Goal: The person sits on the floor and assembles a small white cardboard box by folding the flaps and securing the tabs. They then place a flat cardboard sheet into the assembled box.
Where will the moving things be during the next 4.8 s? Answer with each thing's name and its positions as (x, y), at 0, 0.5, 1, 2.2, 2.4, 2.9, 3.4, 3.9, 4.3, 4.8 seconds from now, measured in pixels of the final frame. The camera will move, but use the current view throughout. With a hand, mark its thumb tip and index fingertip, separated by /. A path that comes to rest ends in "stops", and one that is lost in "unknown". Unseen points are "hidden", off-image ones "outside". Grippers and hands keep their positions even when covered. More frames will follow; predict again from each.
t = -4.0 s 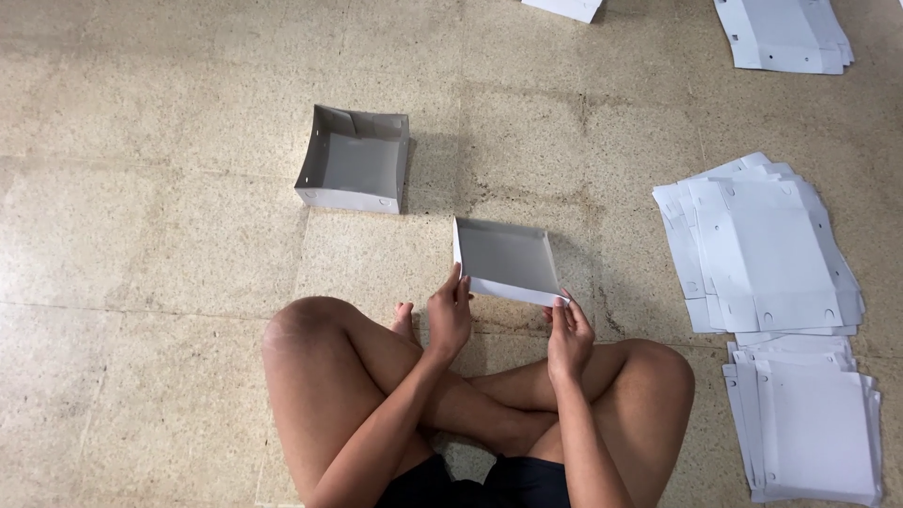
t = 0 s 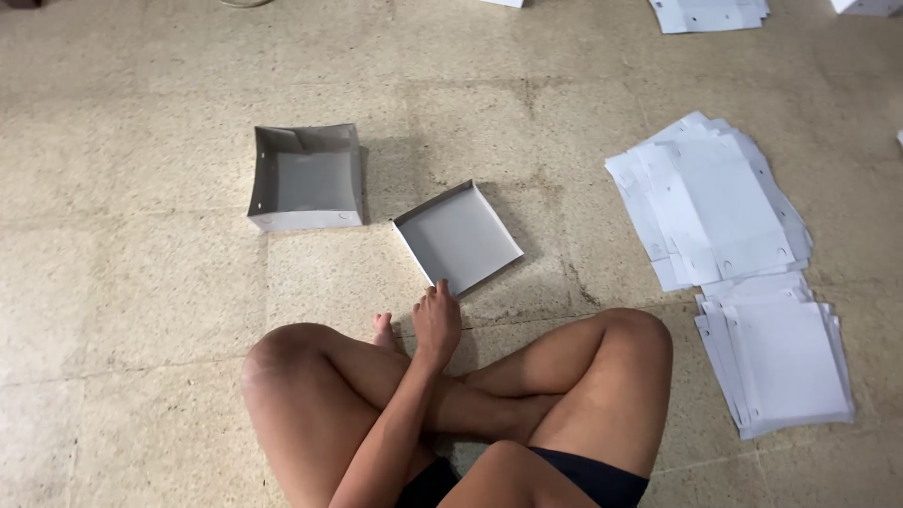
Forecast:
shallow white cardboard box lid: (457, 237) (457, 239) (453, 237) (459, 244) (467, 253) (474, 250) stops
left hand: (451, 303)/(444, 290) (449, 304)/(443, 290) (452, 308)/(441, 291) (454, 316)/(456, 305) (450, 315)/(452, 313) (420, 297)/(431, 295) (430, 292)/(438, 288) (433, 297)/(441, 294) (435, 298)/(443, 290) (437, 298)/(439, 286)

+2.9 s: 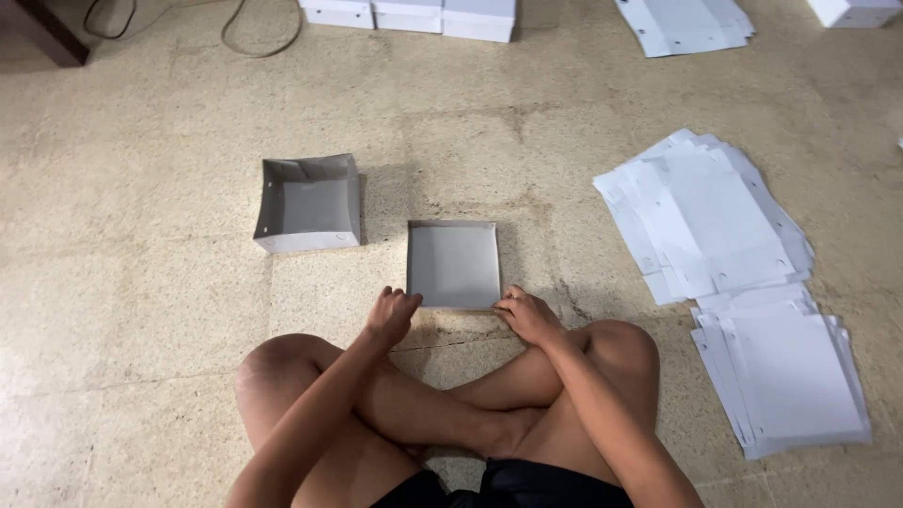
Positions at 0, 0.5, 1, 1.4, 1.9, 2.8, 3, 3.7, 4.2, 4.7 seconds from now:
left hand: (405, 311)/(415, 308) (413, 305)/(418, 300) (417, 310)/(424, 307) (420, 311)/(428, 304) (420, 311)/(421, 299) (417, 309)/(416, 303) (417, 308)/(405, 276) (419, 306)/(412, 301) stops
right hand: (494, 311)/(496, 313) (497, 299)/(497, 296) (498, 304)/(500, 302) (501, 302)/(500, 300) (502, 303)/(506, 297) (497, 301)/(501, 280) (498, 300)/(509, 276) (493, 287)/(499, 273) (494, 290)/(496, 280) (490, 293)/(494, 284)

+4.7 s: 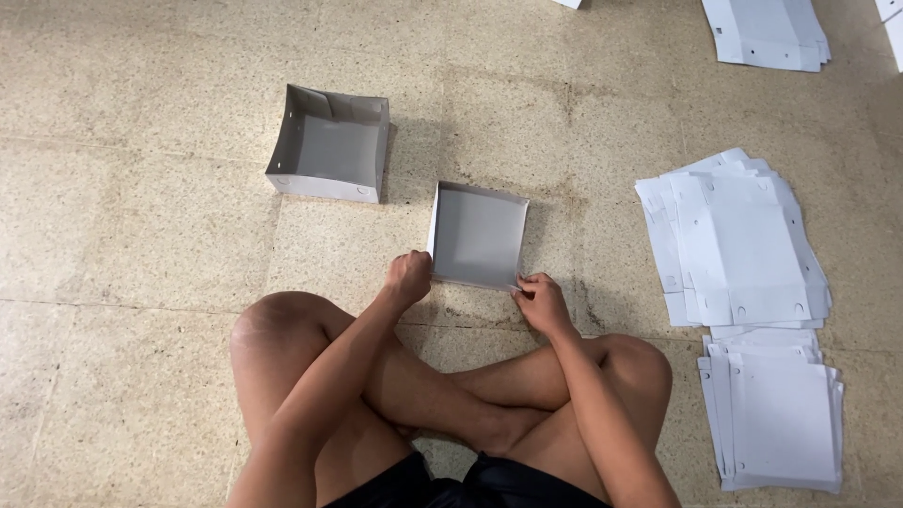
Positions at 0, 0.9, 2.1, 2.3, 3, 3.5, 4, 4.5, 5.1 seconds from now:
shallow white cardboard box lid: (478, 237) (489, 249) (523, 273) (524, 274) (529, 267) stops
deep white cardboard box base with holes: (332, 144) (351, 175) (414, 250) stops
left hand: (428, 279)/(422, 275) (408, 231)/(394, 212) (260, 324)/(274, 319) (219, 329)/(242, 324) (84, 292)/(100, 274) (206, 376)/(243, 363) (293, 290)/(285, 291) (253, 311)/(240, 293) (228, 309)/(241, 324)
right hand: (512, 288)/(517, 279) (535, 275)/(539, 275) (574, 283)/(577, 281) (574, 283)/(576, 282) (577, 287)/(578, 280) (572, 283)/(568, 277) (565, 277)/(568, 276) (571, 281)/(567, 275) (573, 276)/(572, 270)

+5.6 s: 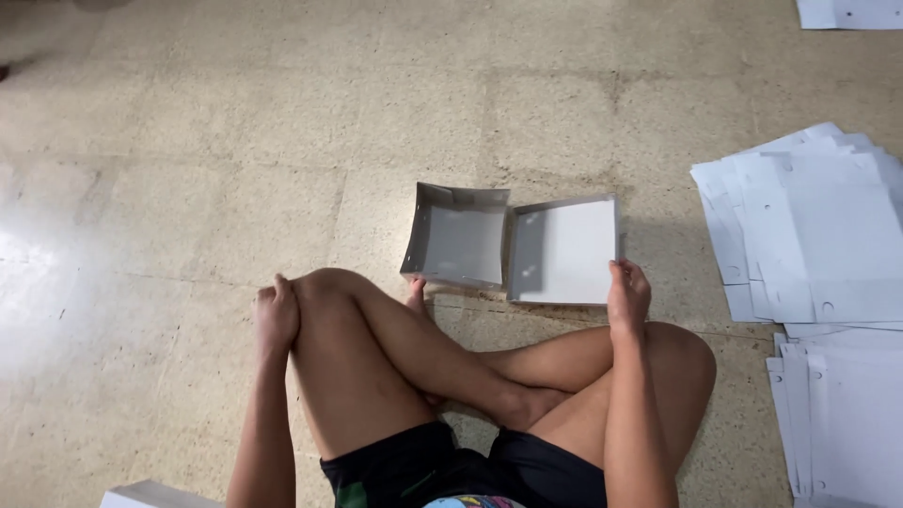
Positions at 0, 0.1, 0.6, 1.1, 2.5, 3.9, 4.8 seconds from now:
shallow white cardboard box lid: (564, 251) (563, 249) (564, 249) (565, 251) (578, 260) (467, 177) (477, 221)
deep white cardboard box base with holes: (456, 236) (456, 236) (456, 236) (456, 236) (463, 238) (492, 234) (480, 270)
left hand: (282, 279)/(301, 311) (276, 279)/(297, 315) (297, 271)/(316, 282) (287, 278)/(303, 286) (435, 256)/(417, 228) (476, 270)/(446, 214) (440, 254)/(445, 210)
right hand: (611, 261)/(616, 261) (609, 260)/(616, 259) (611, 256)/(617, 255) (614, 263)/(617, 265) (627, 268)/(630, 267) (503, 187)/(493, 166) (474, 291)/(473, 264)

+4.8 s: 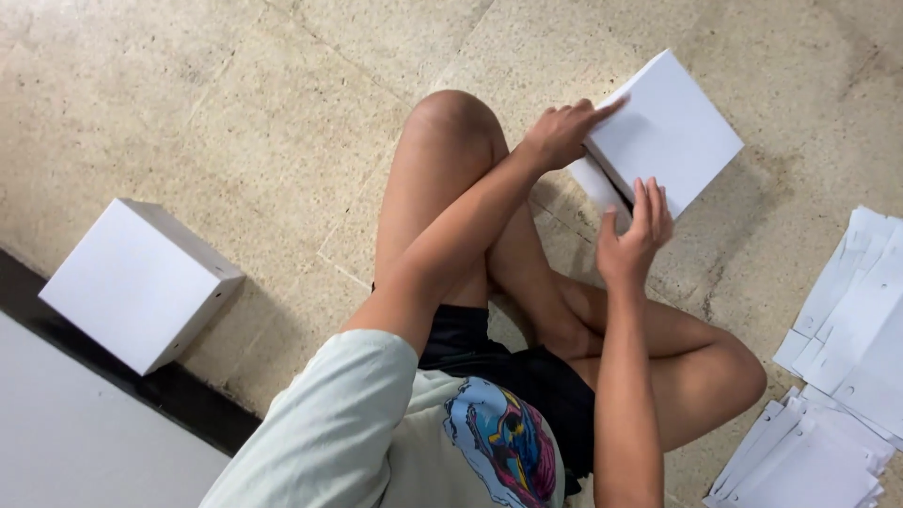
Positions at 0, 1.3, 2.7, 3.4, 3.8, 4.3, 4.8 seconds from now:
shallow white cardboard box lid: (665, 133) (671, 131) (658, 79) (688, 84) (696, 83) (655, 133) (718, 75)
deep white cardboard box base with holes: (610, 183) (622, 190) (688, 165) (698, 122) (703, 119) (676, 157) (768, 105)
left hand: (576, 140)/(626, 94) (579, 162)/(620, 97) (632, 90)/(650, 54) (649, 128)/(674, 92) (656, 133)/(681, 98) (644, 131)/(643, 135) (651, 131)/(684, 84)
right hand: (615, 209)/(637, 181) (620, 231)/(716, 219) (700, 215)/(739, 198) (675, 161)/(709, 136) (676, 151)/(709, 130) (672, 149)/(699, 154) (692, 203)/(726, 167)

